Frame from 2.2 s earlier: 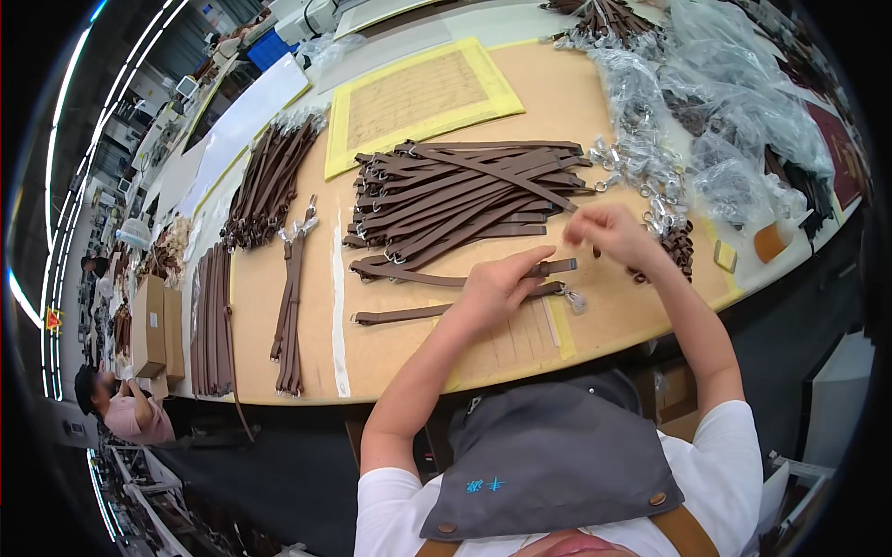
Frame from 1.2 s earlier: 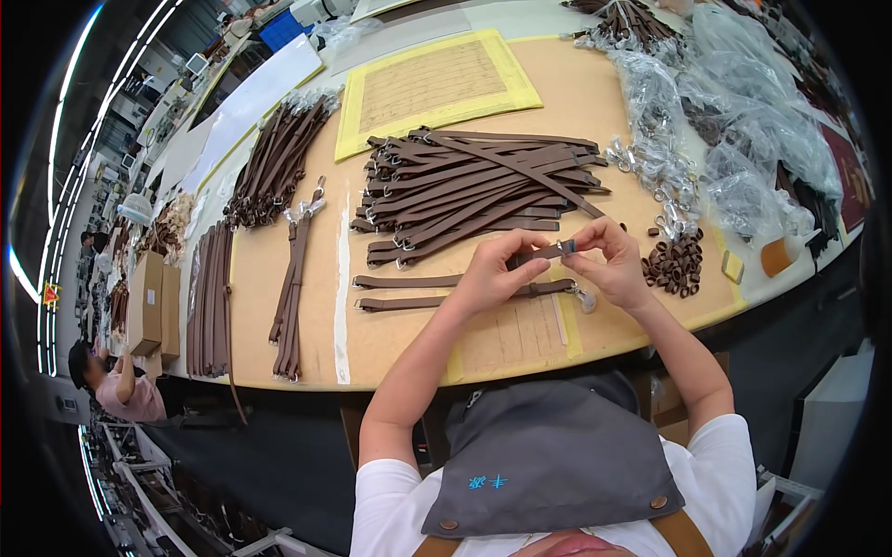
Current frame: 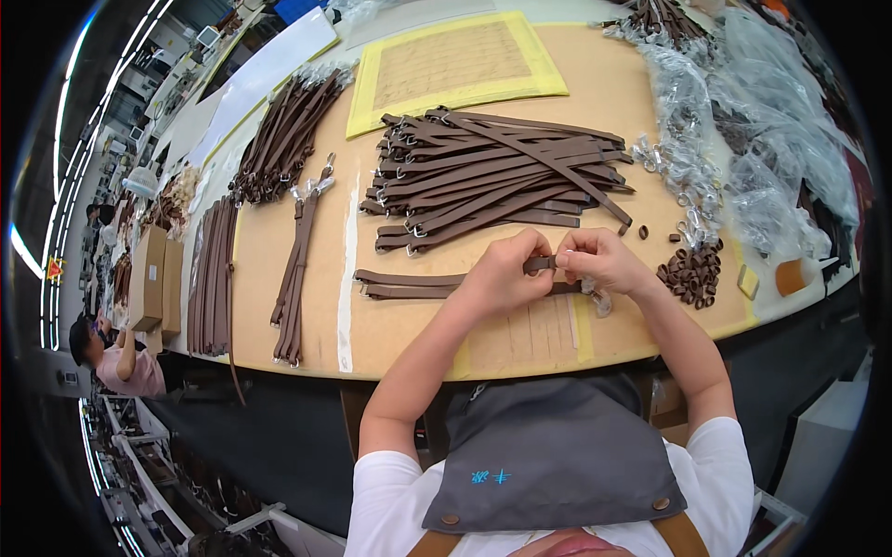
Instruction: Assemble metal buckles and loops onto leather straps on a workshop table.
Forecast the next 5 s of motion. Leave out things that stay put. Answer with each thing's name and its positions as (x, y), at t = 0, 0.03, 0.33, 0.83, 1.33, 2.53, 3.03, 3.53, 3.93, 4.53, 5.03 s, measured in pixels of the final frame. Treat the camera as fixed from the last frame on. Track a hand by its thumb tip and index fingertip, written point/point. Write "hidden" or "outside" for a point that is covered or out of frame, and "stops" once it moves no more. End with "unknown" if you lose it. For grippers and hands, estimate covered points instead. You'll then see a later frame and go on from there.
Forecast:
brown leather strap: (457, 280) (457, 280) (460, 279) (458, 279) (456, 279) (492, 270) (526, 275) (507, 281) stops
brown leather strap: (545, 157) (545, 157) (545, 157) (545, 157) (545, 157) (545, 157) (545, 157) (538, 144) (530, 170) (476, 249) (473, 249)
pile of brown leather straps: (485, 174) (485, 174) (485, 174) (485, 174) (485, 174) (486, 165) (486, 145) stops
silver metal clasp: (587, 284) (586, 284) (587, 286) (586, 291) (586, 292) hidden hidden (595, 268) stops
small brown leather loop: hidden hidden hidden hidden hidden (527, 264) (507, 263) (512, 263) (516, 263) hidden hidden
small brown leather loop: (623, 230) (623, 230) (623, 230) (623, 230) (623, 230) (623, 230) (623, 230) (623, 230) (623, 230) (623, 230) (600, 228)
left hand: (548, 272)/(540, 255) (548, 272)/(540, 256) (549, 273)/(543, 259) (551, 274)/(545, 258) (552, 278)/(549, 262) (496, 204)/(488, 161) (514, 210)/(512, 173) (532, 235)/(539, 208) (472, 173)/(478, 150) (557, 220)/(558, 198) (559, 236)/(558, 220)
right hand: (558, 260)/(562, 265) (558, 260)/(562, 266) (558, 262)/(563, 267) (556, 264)/(561, 268) (555, 266)/(557, 271) (553, 267)/(577, 276) (551, 255)/(566, 250) (589, 188)/(586, 175) (628, 197)/(619, 175) (622, 225)/(613, 208) (608, 234)/(605, 224)

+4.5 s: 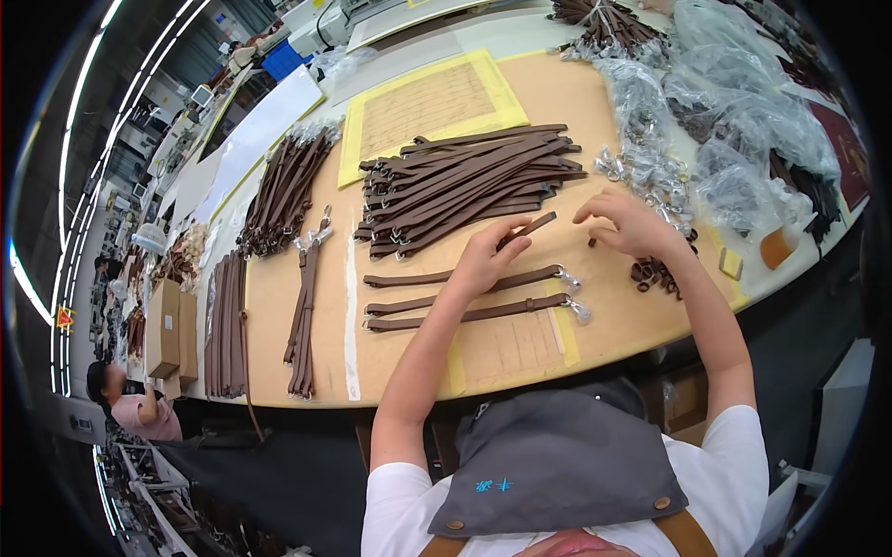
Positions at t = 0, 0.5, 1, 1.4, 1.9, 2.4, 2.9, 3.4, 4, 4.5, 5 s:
silver metal clasp: hidden hidden hidden hidden hidden (604, 163) (603, 191) (558, 218) (556, 232) (553, 261) (575, 286)
small brown leather loop: (592, 242) (570, 241) (567, 245) (565, 253) (561, 250) hidden hidden hidden hidden hidden hidden
left hand: (530, 241)/(530, 221) (535, 255)/(533, 241) (535, 257)/(533, 247) (535, 264)/(535, 254) (535, 265)/(533, 250) (538, 264)/(535, 245) (519, 259)/(522, 240) (522, 246)/(517, 232) (528, 254)/(524, 240) (535, 267)/(533, 254) (540, 278)/(535, 262)
right hand: (593, 236)/(582, 221) (580, 245)/(575, 237) (577, 250)/(571, 240) (574, 254)/(568, 246) (571, 250)/(564, 239) (604, 169)/(609, 163) (607, 204)/(607, 195) (565, 224)/(571, 215) (564, 230)/(563, 224) (557, 246)/(548, 244) (545, 263)/(547, 268)

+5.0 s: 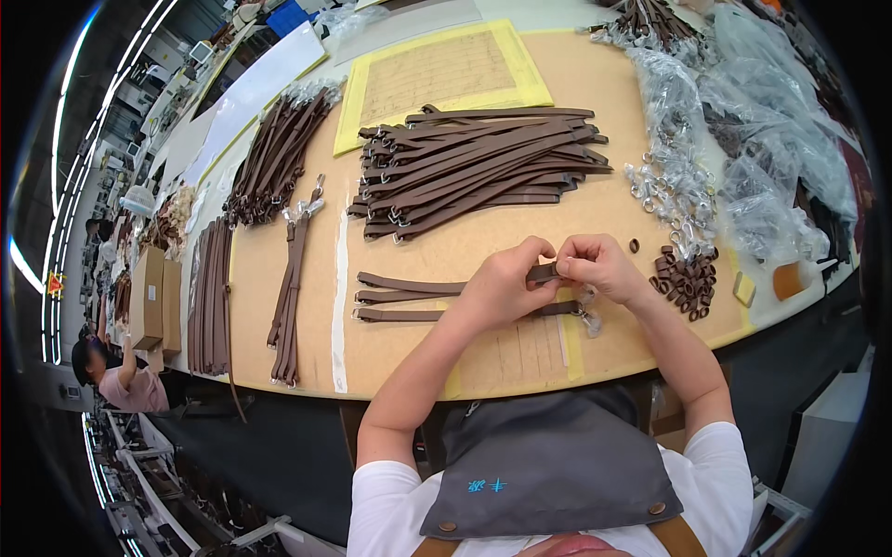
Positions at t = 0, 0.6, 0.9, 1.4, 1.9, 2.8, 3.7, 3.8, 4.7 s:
brown leather strap: (459, 288) (456, 290) (456, 288) (457, 288) (456, 285) (463, 280) (486, 273) (484, 279) (484, 303)
brown leather strap: hidden hidden hidden hidden hidden hidden hidden (483, 156) (443, 226)
silver metal clasp: (587, 292) (586, 294) (587, 294) (569, 269) (572, 285) (577, 317) (589, 256) (592, 267) (592, 267)
left hand: (551, 281)/(548, 264) (549, 283)/(545, 269) (548, 281)/(544, 267) (546, 284)/(545, 267) (549, 287)/(550, 272) (521, 280)/(536, 256) (488, 274)/(487, 269) (493, 281)/(490, 279) (514, 225)/(504, 210)
right hand: (558, 265)/(560, 269) (558, 270)/(564, 275) (557, 272)/(564, 276) (551, 275)/(558, 278) (560, 278)/(564, 287) (554, 293)/(548, 301) (560, 227)/(564, 227) (565, 151)/(565, 143) (624, 215)/(634, 209)

